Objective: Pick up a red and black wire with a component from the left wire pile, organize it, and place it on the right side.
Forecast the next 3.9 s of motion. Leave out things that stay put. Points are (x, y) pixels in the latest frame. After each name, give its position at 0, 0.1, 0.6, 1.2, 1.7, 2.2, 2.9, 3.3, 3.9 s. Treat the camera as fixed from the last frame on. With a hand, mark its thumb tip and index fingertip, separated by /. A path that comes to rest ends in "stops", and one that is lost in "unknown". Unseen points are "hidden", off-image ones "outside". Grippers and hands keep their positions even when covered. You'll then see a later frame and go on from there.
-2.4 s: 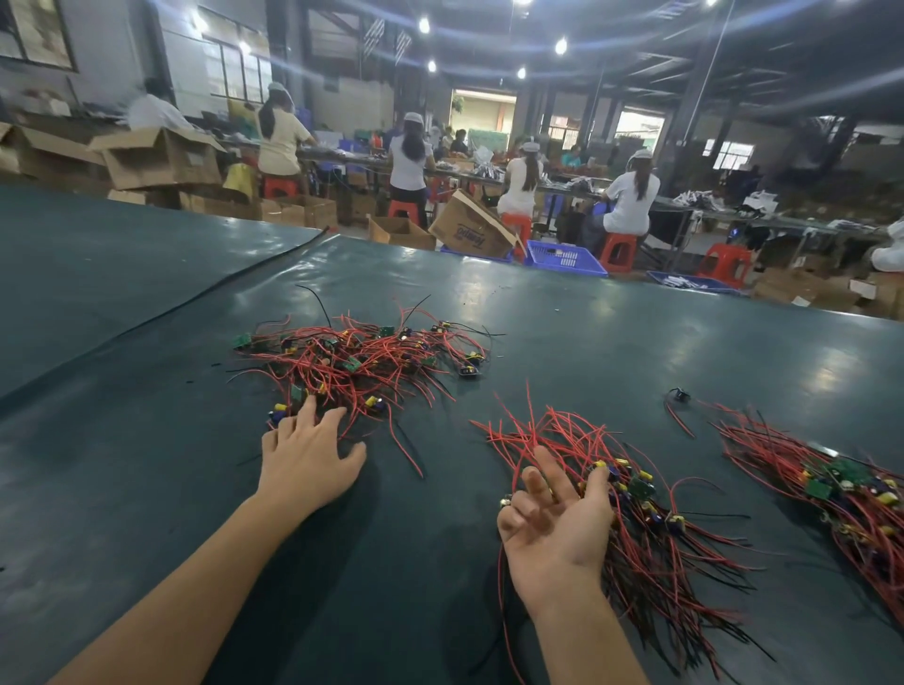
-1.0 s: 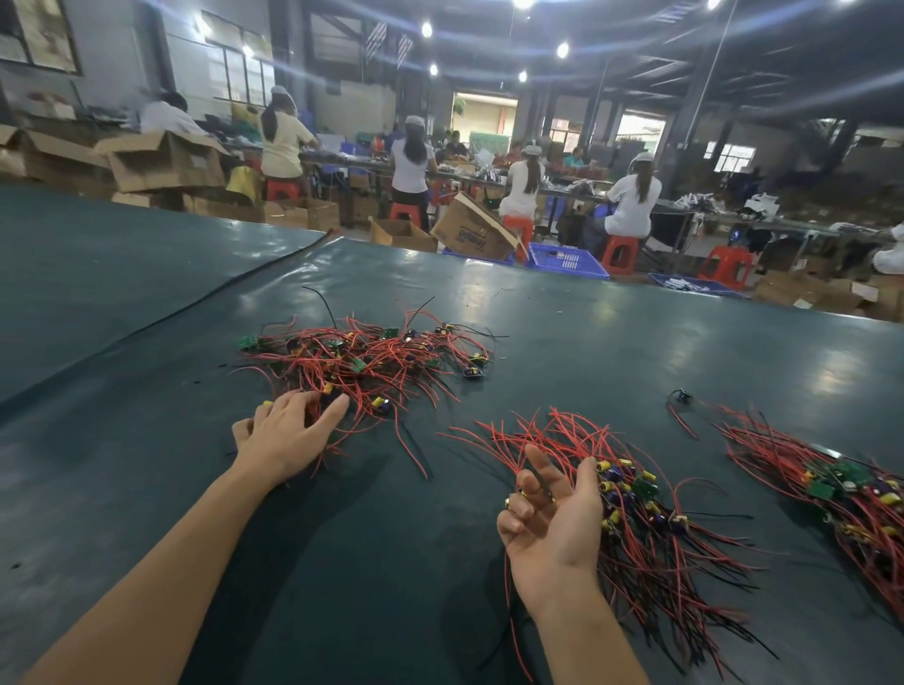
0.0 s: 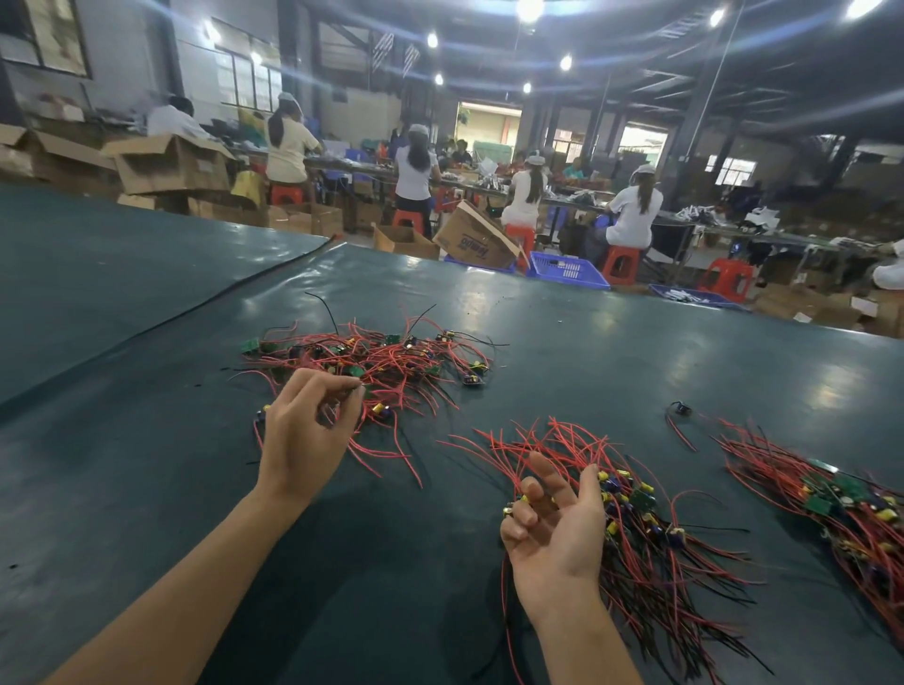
small circuit board with red and black wires: (353, 387) (390, 389) (479, 455) (491, 453) (486, 457) (479, 465) (486, 469) (472, 476) (471, 463)
left hand: (357, 390)/(356, 385) (386, 394)/(383, 390) (475, 462)/(470, 458) (481, 462)/(469, 469) (489, 445)/(500, 480) (482, 437)/(500, 475) (491, 451)/(490, 502) (490, 458)/(471, 504) (488, 447)/(477, 499)
right hand: (587, 458)/(527, 456) (577, 452)/(524, 453) (487, 447)/(471, 473) (508, 444)/(496, 450) (491, 447)/(475, 443) (491, 451)/(471, 448) (488, 456)/(475, 458) (554, 447)/(544, 446) (496, 441)/(484, 447)

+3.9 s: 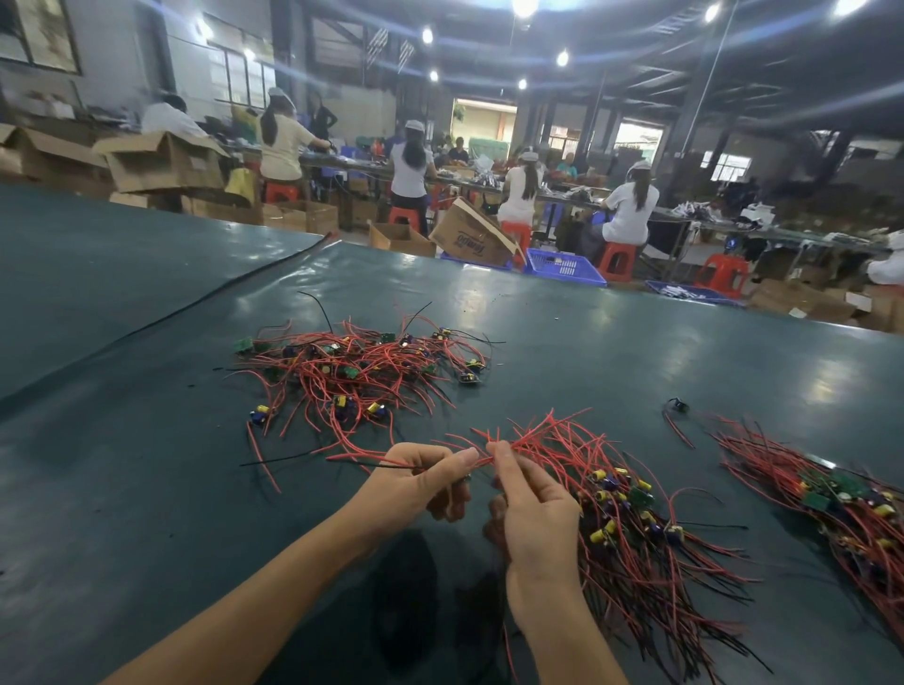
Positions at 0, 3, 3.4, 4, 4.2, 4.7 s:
small circuit board with red and black wires: (466, 463) (459, 464) (463, 463) (477, 477) (470, 484) (513, 457)
left hand: (484, 447)/(472, 500) (476, 458)/(481, 509) (489, 448)/(489, 507) (479, 447)/(488, 515) (473, 461)/(486, 512) (449, 421)/(459, 489)
right hand: (492, 440)/(480, 447) (518, 449)/(504, 465) (584, 442)/(569, 456) (568, 441)/(549, 445) (560, 429)/(532, 445) (532, 446)/(496, 496)

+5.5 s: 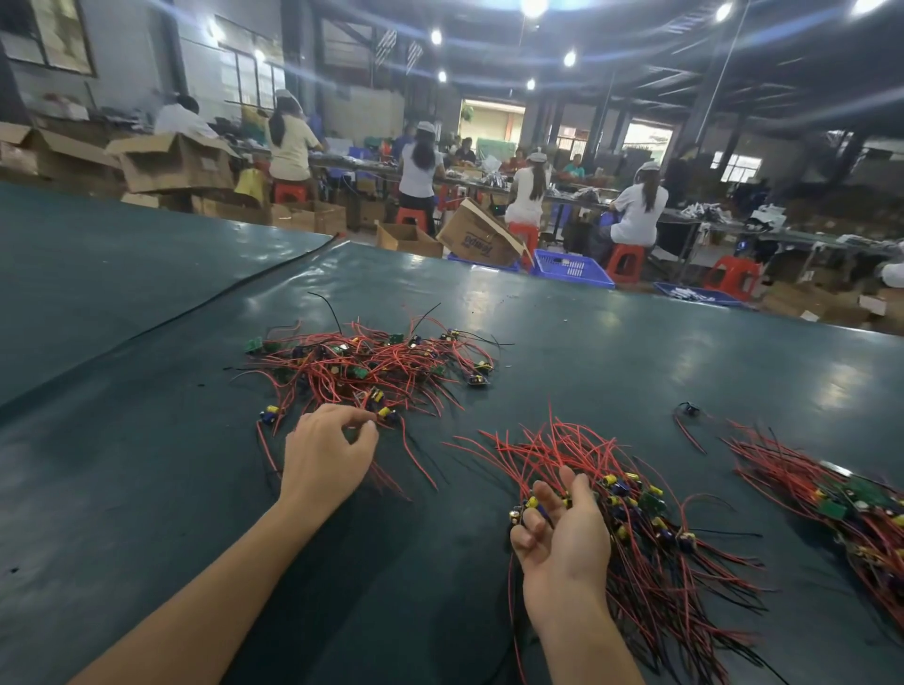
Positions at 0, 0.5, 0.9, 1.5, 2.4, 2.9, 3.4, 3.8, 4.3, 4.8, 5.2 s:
small circuit board with red and black wires: (568, 500) (590, 498) (600, 504) stops
small circuit board with red and black wires: (370, 410) (374, 394) (451, 404) (511, 454) (478, 454) (492, 465) (495, 468) (484, 481) (491, 475) (482, 479) (465, 428)
left hand: (368, 422)/(374, 419) (368, 410)/(371, 400) (411, 409)/(431, 402) (464, 448)/(470, 430) (479, 433)/(499, 497) (498, 459)/(496, 489) (503, 450)/(501, 507) (504, 458)/(486, 516) (497, 453)/(506, 507) (503, 457)/(487, 513) (469, 423)/(481, 437)
right hand: (577, 468)/(556, 460) (567, 464)/(549, 457) (530, 451)/(498, 456) (513, 442)/(503, 442) (491, 455)/(472, 444) (497, 445)/(481, 444) (497, 449)/(485, 444) (587, 441)/(576, 438) (487, 451)/(461, 466) (602, 445)/(573, 448) (598, 439)/(568, 459)

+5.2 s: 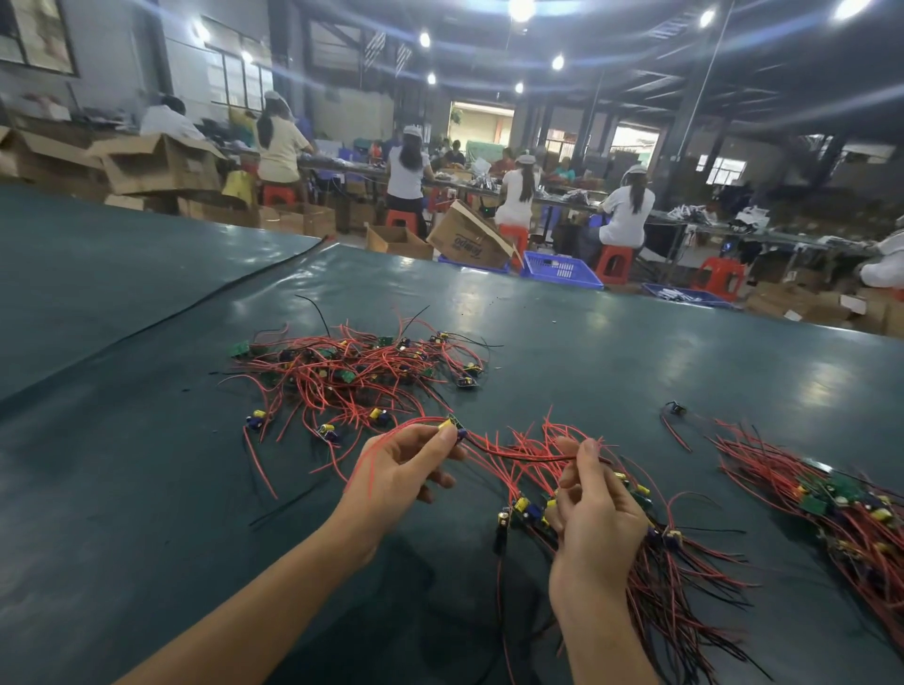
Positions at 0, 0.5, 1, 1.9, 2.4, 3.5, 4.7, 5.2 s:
small circuit board with red and black wires: (452, 429) (462, 455) (479, 463) (453, 448) (465, 464) (464, 481) hidden hidden
small circuit board with red and black wires: (328, 431) (328, 431) (328, 431) (328, 431) (328, 431) (328, 431) (333, 439) (363, 415)
left hand: (456, 424)/(469, 438) (463, 431)/(463, 484) (483, 480)/(475, 510) (478, 453)/(462, 489) (493, 461)/(493, 503) (480, 469)/(478, 503) (340, 439)/(341, 417) (365, 417)/(367, 405)
right hand: (585, 439)/(555, 459) (517, 444)/(475, 464) (498, 448)/(477, 458) (538, 448)/(520, 452) (545, 438)/(522, 445) (477, 450)/(442, 513) (563, 460)/(503, 462) (560, 457)/(501, 462)

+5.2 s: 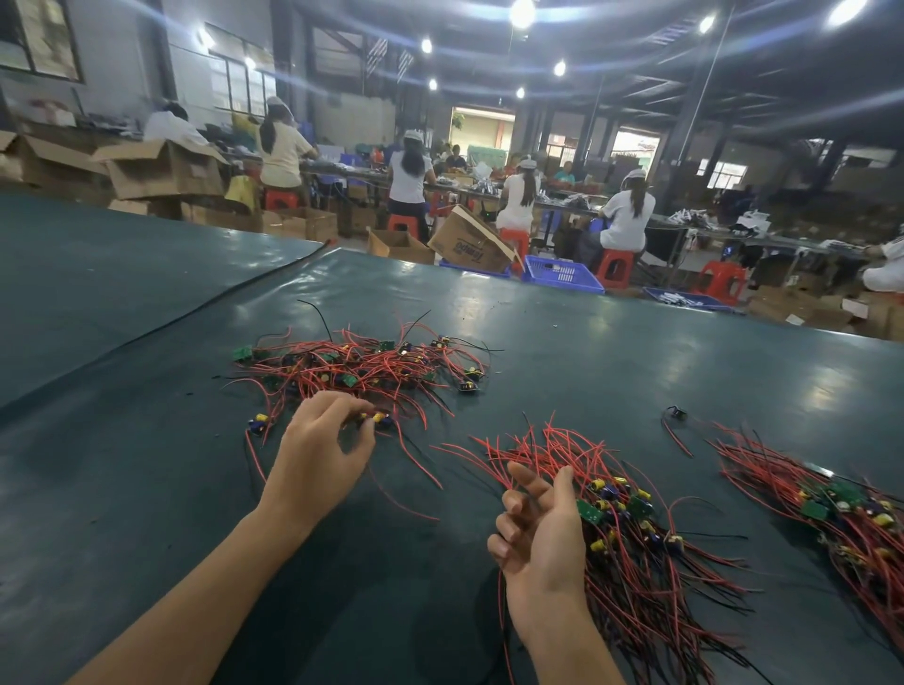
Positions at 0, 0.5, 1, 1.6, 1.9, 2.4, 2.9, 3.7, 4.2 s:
small circuit board with red and black wires: (366, 419) (475, 460) (476, 462) (461, 457) (458, 452) (449, 470) (459, 470) (465, 480) (461, 464)
left hand: (367, 421)/(369, 409) (457, 480)/(489, 463) (457, 478)/(479, 467) (447, 439)/(469, 447) (460, 447)/(469, 439) (478, 458)/(473, 508) (483, 460)/(467, 515) (497, 468)/(476, 522) (487, 458)/(468, 509)
right hand: (561, 461)/(503, 467) (492, 458)/(474, 476) (500, 452)/(479, 451) (480, 462)/(467, 473) (487, 460)/(473, 464) (481, 459)/(458, 462) (562, 454)/(542, 459) (517, 448)/(492, 458) (583, 441)/(554, 451)

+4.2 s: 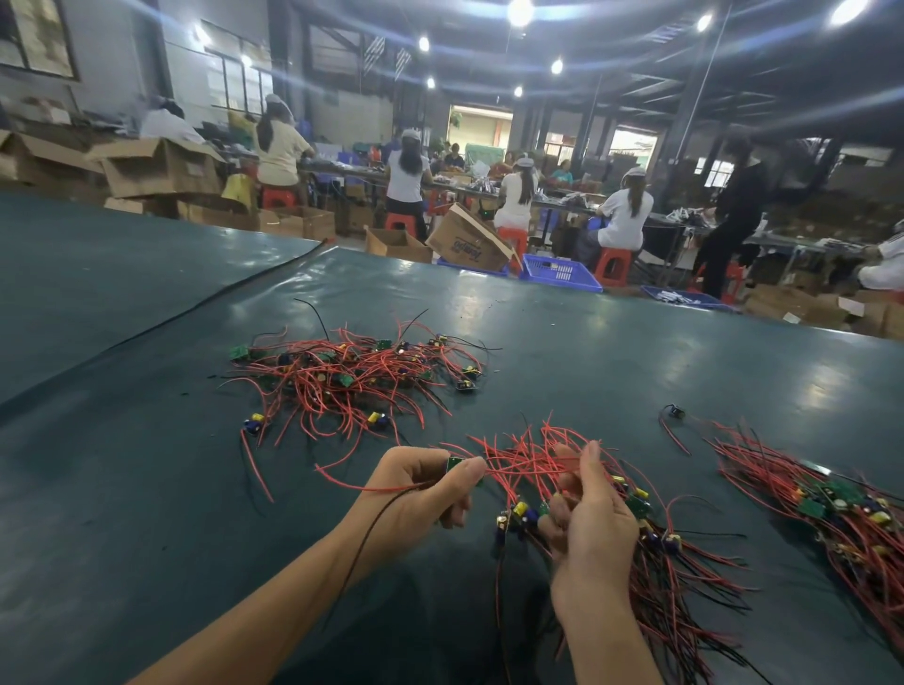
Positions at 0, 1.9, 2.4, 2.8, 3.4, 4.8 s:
small circuit board with red and black wires: (456, 465) (490, 491) (484, 489) (471, 495) (455, 487) (568, 463)
right hand: (580, 441)/(551, 451) (500, 451)/(480, 465) (486, 457)/(465, 474) (594, 449)/(572, 460) (512, 449)/(462, 476) (607, 465)/(545, 445)

